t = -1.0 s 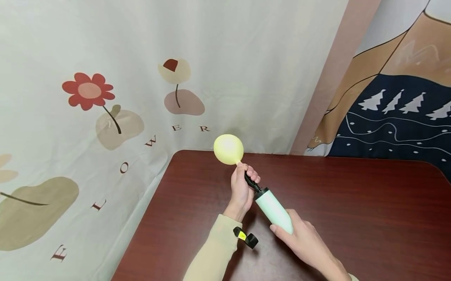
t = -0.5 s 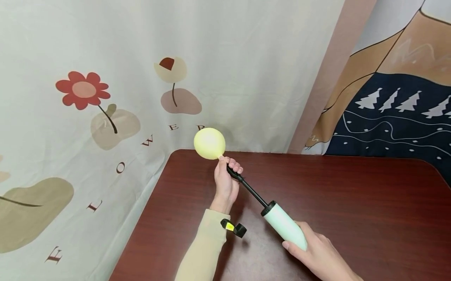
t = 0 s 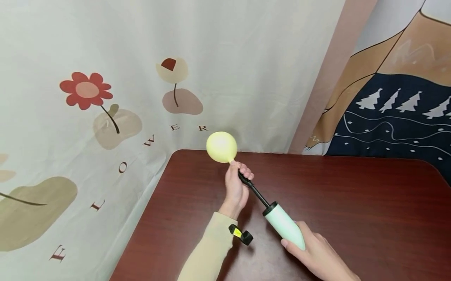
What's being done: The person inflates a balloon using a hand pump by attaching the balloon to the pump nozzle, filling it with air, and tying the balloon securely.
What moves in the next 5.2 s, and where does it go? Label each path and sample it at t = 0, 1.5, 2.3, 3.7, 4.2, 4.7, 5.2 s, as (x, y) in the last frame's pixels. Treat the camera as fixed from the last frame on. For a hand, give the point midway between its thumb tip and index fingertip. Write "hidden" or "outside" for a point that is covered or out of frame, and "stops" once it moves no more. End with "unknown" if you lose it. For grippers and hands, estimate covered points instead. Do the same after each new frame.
yellow balloon: (221, 147) (213, 148) (214, 148) (219, 147) (201, 143) (227, 147) (208, 144)
mint green hand pump: (279, 219) (279, 226) (271, 215) (271, 215) (281, 228) (268, 209) (276, 222)
left hand: (232, 164) (222, 164) (224, 164) (228, 166) (213, 161) (237, 168) (216, 161)
right hand: (281, 233) (280, 239) (271, 228) (271, 228) (284, 243) (267, 220) (279, 236)

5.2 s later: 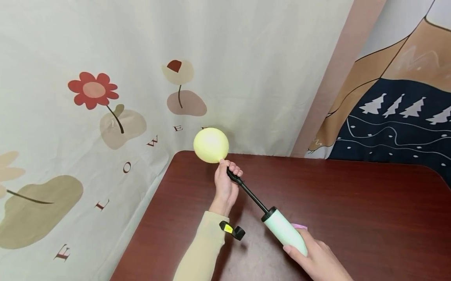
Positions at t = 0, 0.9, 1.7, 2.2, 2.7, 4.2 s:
yellow balloon: (211, 145) (224, 153) (215, 142) (204, 147) (213, 152) (258, 158)
mint green hand pump: (278, 224) (270, 213) (275, 219) (291, 215) (350, 213) (375, 226)
left hand: (219, 162) (239, 174) (223, 165) (218, 166) (226, 171) (257, 188)
right hand: (281, 239) (269, 224) (275, 231) (291, 229) (349, 224) (285, 202)

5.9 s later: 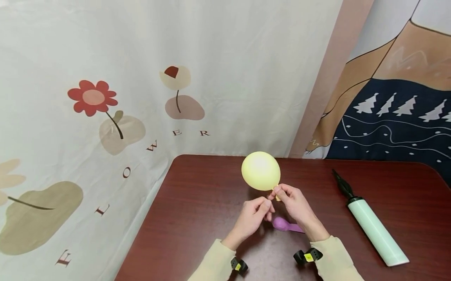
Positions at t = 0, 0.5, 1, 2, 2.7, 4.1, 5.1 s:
yellow balloon: (261, 171) (247, 178) (250, 183) (232, 181) (236, 171) (266, 234) (267, 204)
left hand: (267, 208) (275, 199) (272, 200) (252, 186) (255, 182) (280, 215) (274, 182)
right hand: (267, 193) (265, 203) (267, 206) (289, 202) (292, 200) (290, 174) (274, 199)

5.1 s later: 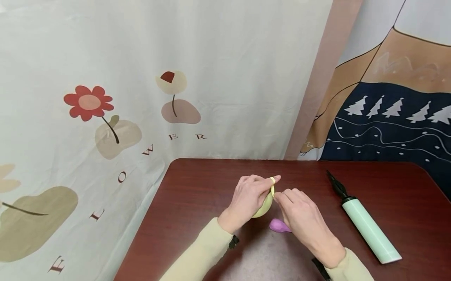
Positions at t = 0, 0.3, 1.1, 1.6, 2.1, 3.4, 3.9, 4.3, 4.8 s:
yellow balloon: (264, 205) (266, 206) (268, 224) (266, 230) (261, 236) (271, 240) (272, 230) stops
left hand: (270, 183) (271, 190) (267, 197) (265, 201) (268, 212) (275, 219) (270, 204) (268, 202) (269, 200)
right hand: (270, 200) (272, 196) (271, 191) (266, 200) (270, 211) (281, 221) (272, 206) (269, 203) (271, 202)

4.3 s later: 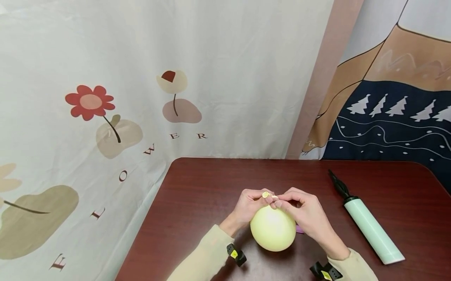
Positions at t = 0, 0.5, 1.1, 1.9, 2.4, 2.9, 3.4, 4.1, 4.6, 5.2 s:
right hand: (270, 202) (272, 202) (278, 198) (275, 197) (277, 200) (278, 208) (279, 204) (281, 196) (279, 196) (276, 199)

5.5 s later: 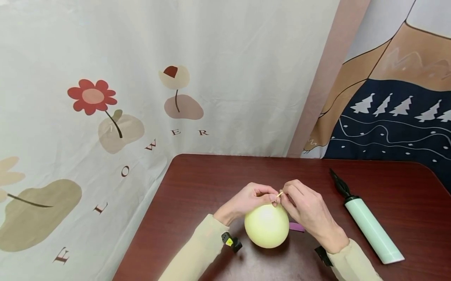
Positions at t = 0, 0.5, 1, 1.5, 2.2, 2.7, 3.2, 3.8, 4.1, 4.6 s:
yellow balloon: (266, 226) (273, 224) (275, 222) (277, 218) (275, 212) (277, 214) (275, 208) (275, 196) (271, 195) (257, 187)
left hand: (273, 201) (273, 203) (272, 197) (274, 193) (270, 192) (267, 188) (251, 175) (255, 185) (259, 190) (245, 185)
right hand: (276, 196) (276, 195) (278, 192) (281, 191) (279, 193) (274, 193) (268, 199) (273, 183) (269, 182) (281, 180)

